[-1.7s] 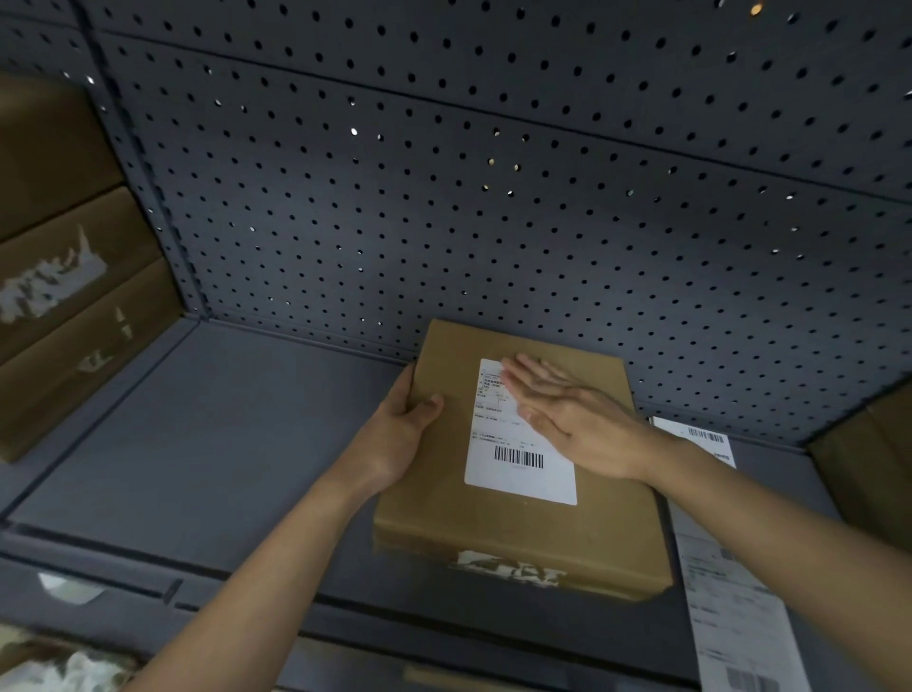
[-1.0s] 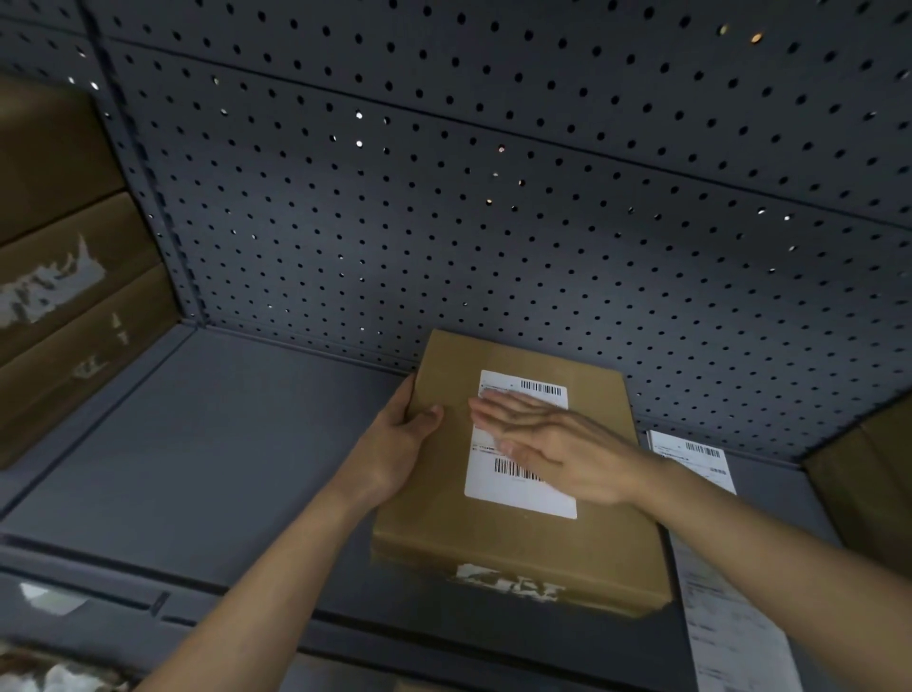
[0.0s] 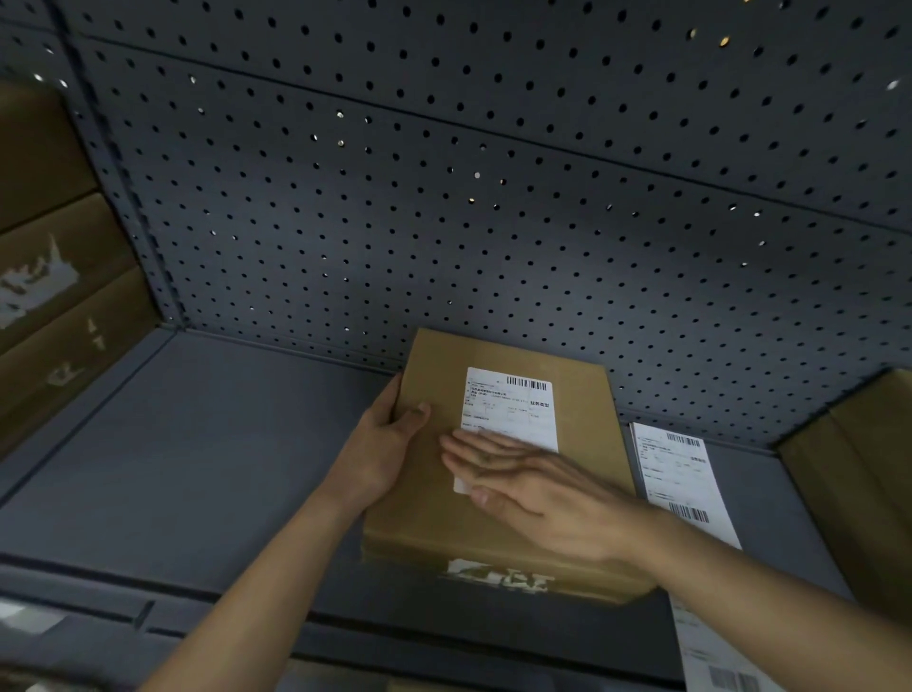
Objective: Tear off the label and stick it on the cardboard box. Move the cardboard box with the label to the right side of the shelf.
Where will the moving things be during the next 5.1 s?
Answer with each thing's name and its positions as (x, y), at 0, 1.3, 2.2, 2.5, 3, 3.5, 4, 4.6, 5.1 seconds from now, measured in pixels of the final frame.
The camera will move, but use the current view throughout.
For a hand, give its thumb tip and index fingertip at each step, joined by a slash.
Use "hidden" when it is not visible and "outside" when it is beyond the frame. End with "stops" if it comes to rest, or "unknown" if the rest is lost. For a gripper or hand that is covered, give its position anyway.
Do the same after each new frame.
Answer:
labeled cardboard box with torn sticker residue: (506, 464) (506, 464) (510, 473) (514, 468) (568, 468) outside outside outside outside
left hand: (428, 403)/(436, 378) (431, 399)/(437, 372) (403, 479)/(415, 433) (403, 468)/(416, 428) (449, 465)/(462, 414) (859, 680)/(861, 574) outside outside outside
right hand: (472, 488)/(443, 446) (514, 391)/(509, 354) (634, 525)/(618, 496) (646, 527)/(632, 501) (738, 553)/(739, 529) outside unknown

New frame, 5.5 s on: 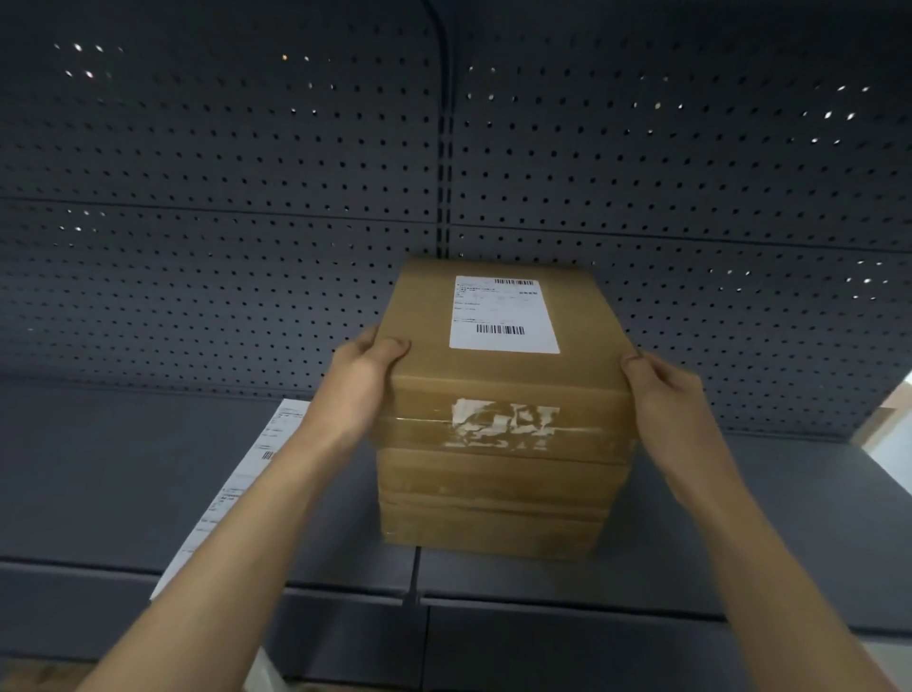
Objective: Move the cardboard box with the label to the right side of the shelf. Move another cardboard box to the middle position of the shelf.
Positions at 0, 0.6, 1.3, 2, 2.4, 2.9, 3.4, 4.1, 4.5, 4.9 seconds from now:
labeled cardboard box with torn sticker residue: (506, 357) (478, 335) stops
plain taped cardboard box: hidden hidden outside outside outside outside outside outside outside (10, 411)
left hand: (401, 339)/(419, 340) (387, 317)/(366, 303) outside outside outside outside outside outside outside outside
right hand: (625, 348)/(592, 370) (626, 337)/(637, 297) (21, 523)/(18, 499) outside outside outside outside outside outside (40, 435)/(55, 412)

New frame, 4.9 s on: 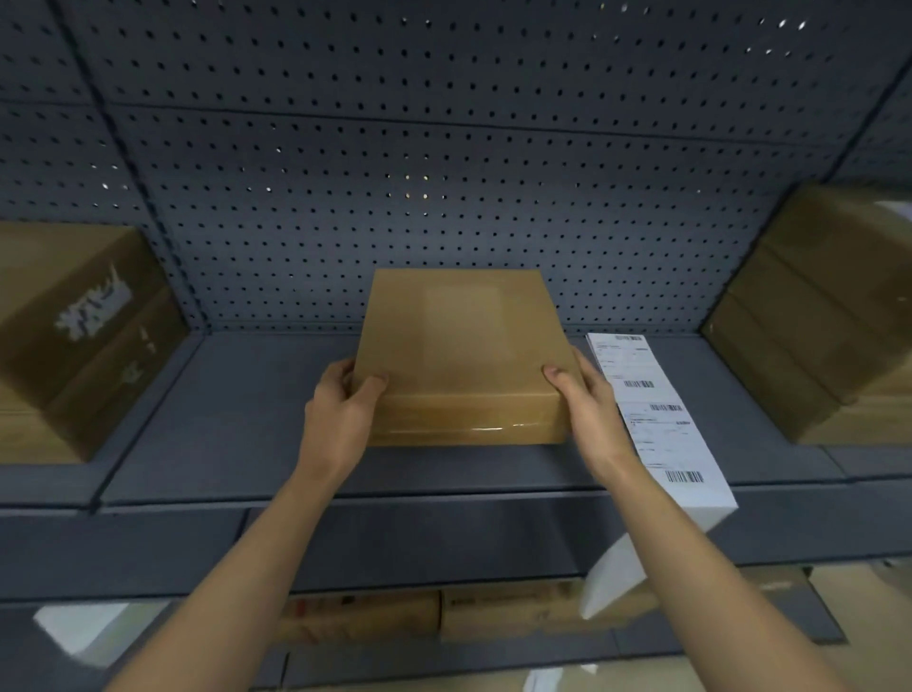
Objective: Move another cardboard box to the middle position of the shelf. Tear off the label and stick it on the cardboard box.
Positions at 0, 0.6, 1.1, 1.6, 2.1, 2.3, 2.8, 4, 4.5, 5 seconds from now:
white shipping label: (677, 451) (677, 451) (677, 451) (677, 451) (677, 451) (677, 442) (679, 431) (752, 335) (788, 311) (575, 357)
label backing paper strip: (678, 457) (678, 457) (678, 457) (678, 457) (675, 469) (677, 474) (690, 482) (679, 457) (696, 465) (655, 404)
left hand: (379, 365)/(369, 352) (387, 383)/(372, 372) (418, 379)/(415, 338) (651, 510)/(642, 504) (667, 509)/(670, 513) (675, 503)/(682, 503) (690, 485)/(701, 483) (643, 502)/(650, 514) (676, 488)/(666, 495) (591, 338)/(610, 371)
right hand: (549, 372)/(541, 350) (533, 385)/(526, 365) (593, 383)/(592, 369) (686, 469)/(673, 460) (691, 502)/(681, 482) (692, 498)/(678, 480) (717, 465)/(706, 465) (867, 288)/(843, 299) (873, 292)/(853, 292) (670, 373)/(651, 372)

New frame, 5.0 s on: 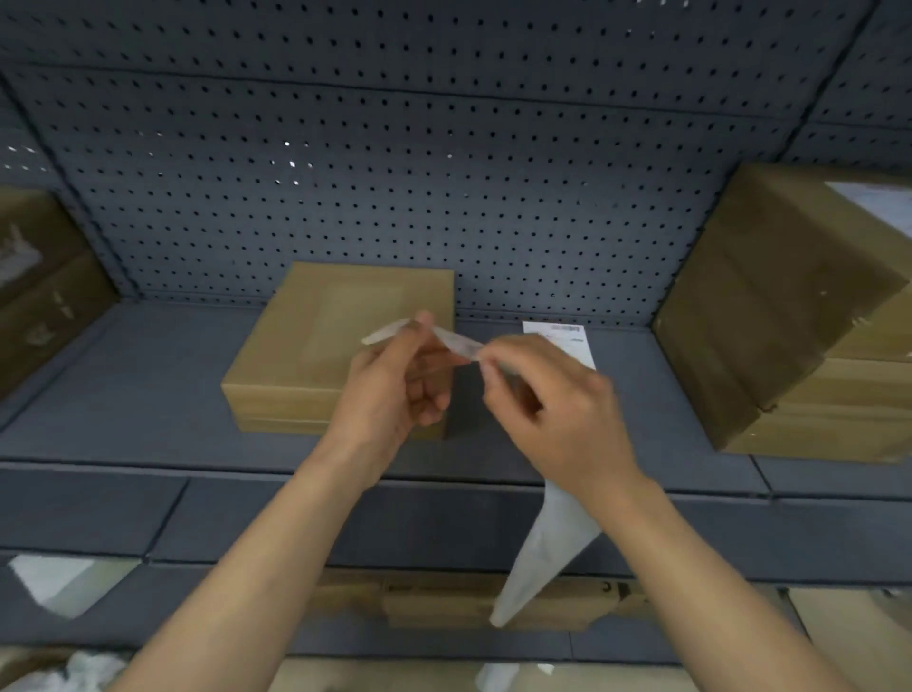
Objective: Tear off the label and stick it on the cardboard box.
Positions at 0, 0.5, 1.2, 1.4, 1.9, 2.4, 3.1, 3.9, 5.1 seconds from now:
white shipping label: (435, 338) (317, 283) (312, 277) (311, 270) (328, 250) (336, 274) (342, 291) (340, 293) (354, 315)
left hand: (430, 316)/(457, 354) (297, 295)/(316, 288) (288, 290)/(308, 297) (294, 285)/(312, 290) (292, 276)/(303, 283) (303, 299)/(309, 300) (320, 334)/(319, 313) (320, 345)/(322, 317) (334, 296)/(309, 275)
right hand: (495, 357)/(483, 356) (294, 352)/(314, 324) (355, 281)/(350, 289) (357, 275)/(355, 286) (378, 268)/(376, 277) (371, 293)/(380, 290) (372, 333)/(387, 313) (358, 351)/(378, 315) (382, 298)/(421, 272)

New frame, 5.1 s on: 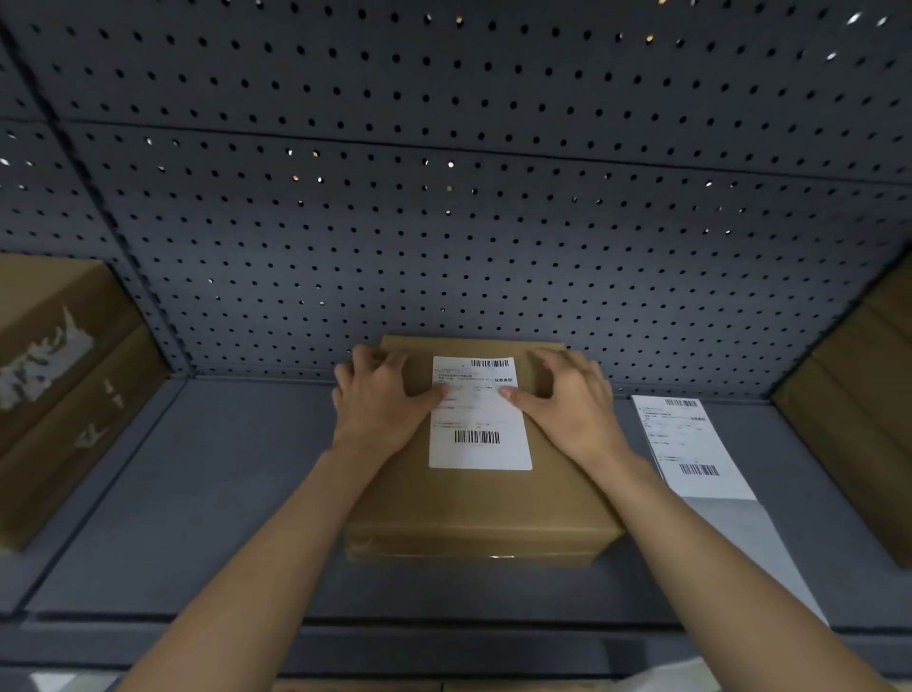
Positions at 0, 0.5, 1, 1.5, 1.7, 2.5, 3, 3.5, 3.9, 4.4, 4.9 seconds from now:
left hand: (447, 386)/(407, 355) (438, 352)/(407, 341) (409, 376)/(382, 370) (415, 391)/(409, 388) (413, 393)/(409, 389) (411, 389)/(407, 383) (412, 389)/(409, 381) (402, 383)/(410, 381) (397, 380)/(408, 374) stops
right hand: (502, 387)/(536, 349) (503, 355)/(529, 346) (494, 410)/(479, 390) (471, 513)/(452, 436) (475, 454)/(465, 386) (475, 571)/(460, 445) (474, 427)/(479, 354) (480, 536)/(451, 426) (453, 406)/(449, 340) (441, 586)/(407, 441) (425, 433)/(420, 353)

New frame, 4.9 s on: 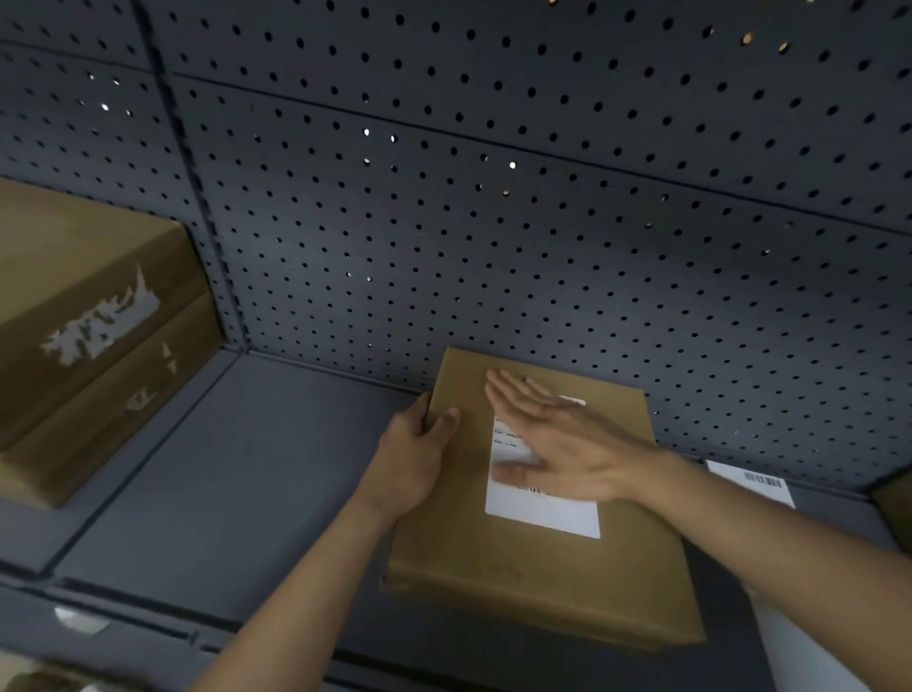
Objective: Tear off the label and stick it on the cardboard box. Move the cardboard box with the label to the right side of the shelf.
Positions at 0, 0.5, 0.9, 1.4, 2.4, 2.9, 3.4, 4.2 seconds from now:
plain taped cardboard box: (542, 494) (542, 494) (542, 494) (541, 496) (657, 640) outside hidden outside
white shipping label: (542, 471) (542, 471) (542, 471) (542, 471) (721, 661) hidden hidden hidden
left hand: (455, 402)/(469, 399) (445, 400)/(464, 414) (450, 398)/(470, 403) (439, 458)/(453, 440) (507, 676)/(529, 629) outside unknown
right hand: (487, 472)/(489, 377) (475, 617)/(465, 447) (465, 631)/(460, 473) (653, 506)/(666, 453) outside unknown

